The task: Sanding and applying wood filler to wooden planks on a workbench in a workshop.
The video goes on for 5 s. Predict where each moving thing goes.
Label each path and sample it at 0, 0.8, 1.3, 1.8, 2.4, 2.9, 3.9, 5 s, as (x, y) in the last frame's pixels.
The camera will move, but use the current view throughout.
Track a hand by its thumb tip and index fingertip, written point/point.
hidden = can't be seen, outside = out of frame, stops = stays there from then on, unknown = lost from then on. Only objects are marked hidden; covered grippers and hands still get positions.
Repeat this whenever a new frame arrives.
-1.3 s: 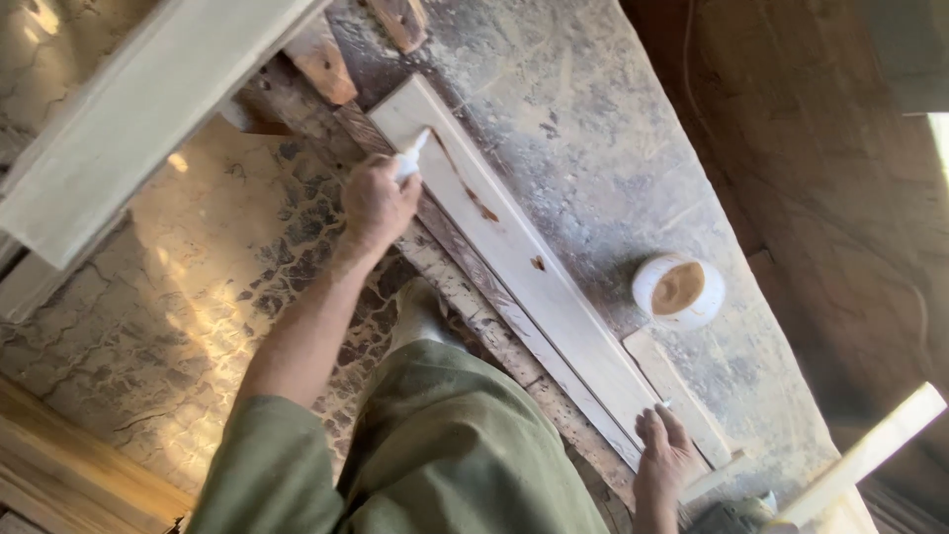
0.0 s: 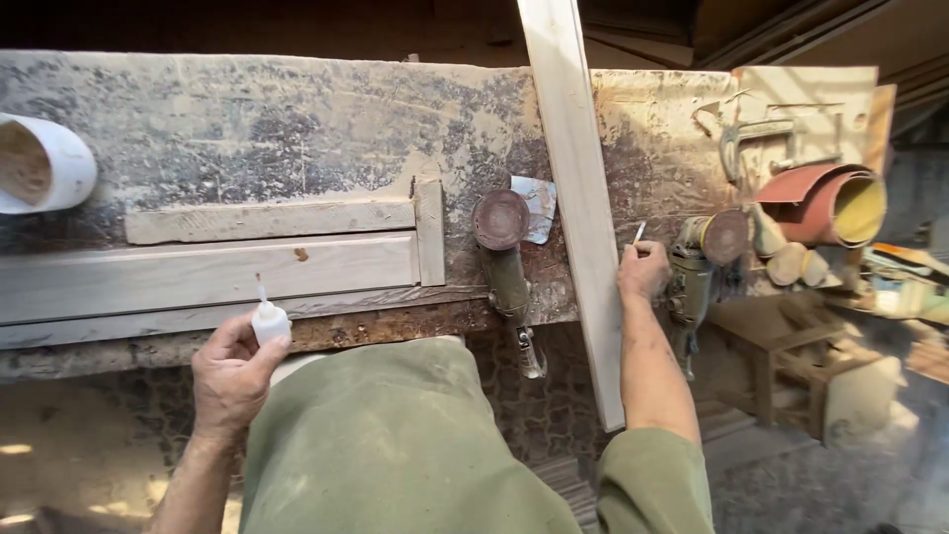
small white glue bottle: (270, 320) (221, 337) (43, 292) (35, 286) stops
light blue sandpaper piece: (534, 208) (568, 205) (434, 266) (403, 258) (395, 259) (400, 289) (349, 273) (294, 270)
left hand: (287, 341)/(264, 316) (245, 350)/(222, 324) (72, 295)/(29, 279) (22, 196)/(12, 205) (43, 209)/(42, 222) (297, 277)/(287, 270) (188, 266)/(162, 274) (64, 330)/outside
right hand: (628, 246)/(637, 246) (575, 207)/(582, 201) (414, 287)/(406, 283) (365, 286)/(371, 249) (382, 277)/(381, 240) (373, 284)/(392, 277) (328, 278)/(302, 253) (267, 298)/(228, 260)

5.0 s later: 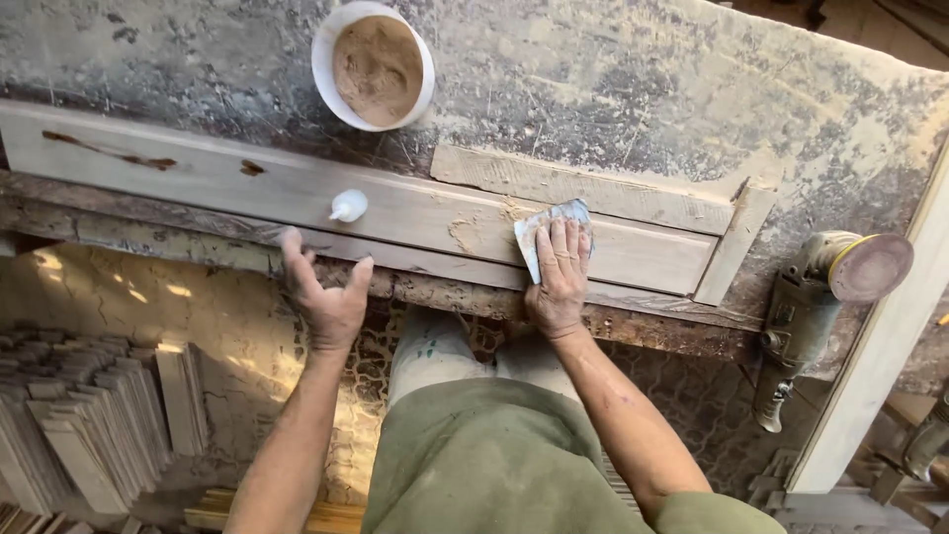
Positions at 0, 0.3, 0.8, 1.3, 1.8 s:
small white glue bottle: (348, 206) (345, 207) (243, 97) stops
light blue sandpaper piece: (549, 237) (479, 245) (513, 248) (435, 264) (376, 231)
left hand: (370, 256)/(303, 229) (371, 215)/(336, 183) (264, 109)/(224, 74) (429, 313)/(424, 293) (368, 237)/(361, 250)
right hand: (544, 272)/(533, 226) (487, 276)/(486, 234) (505, 277)/(503, 233) (426, 283)/(415, 277) (478, 295)/(539, 245)

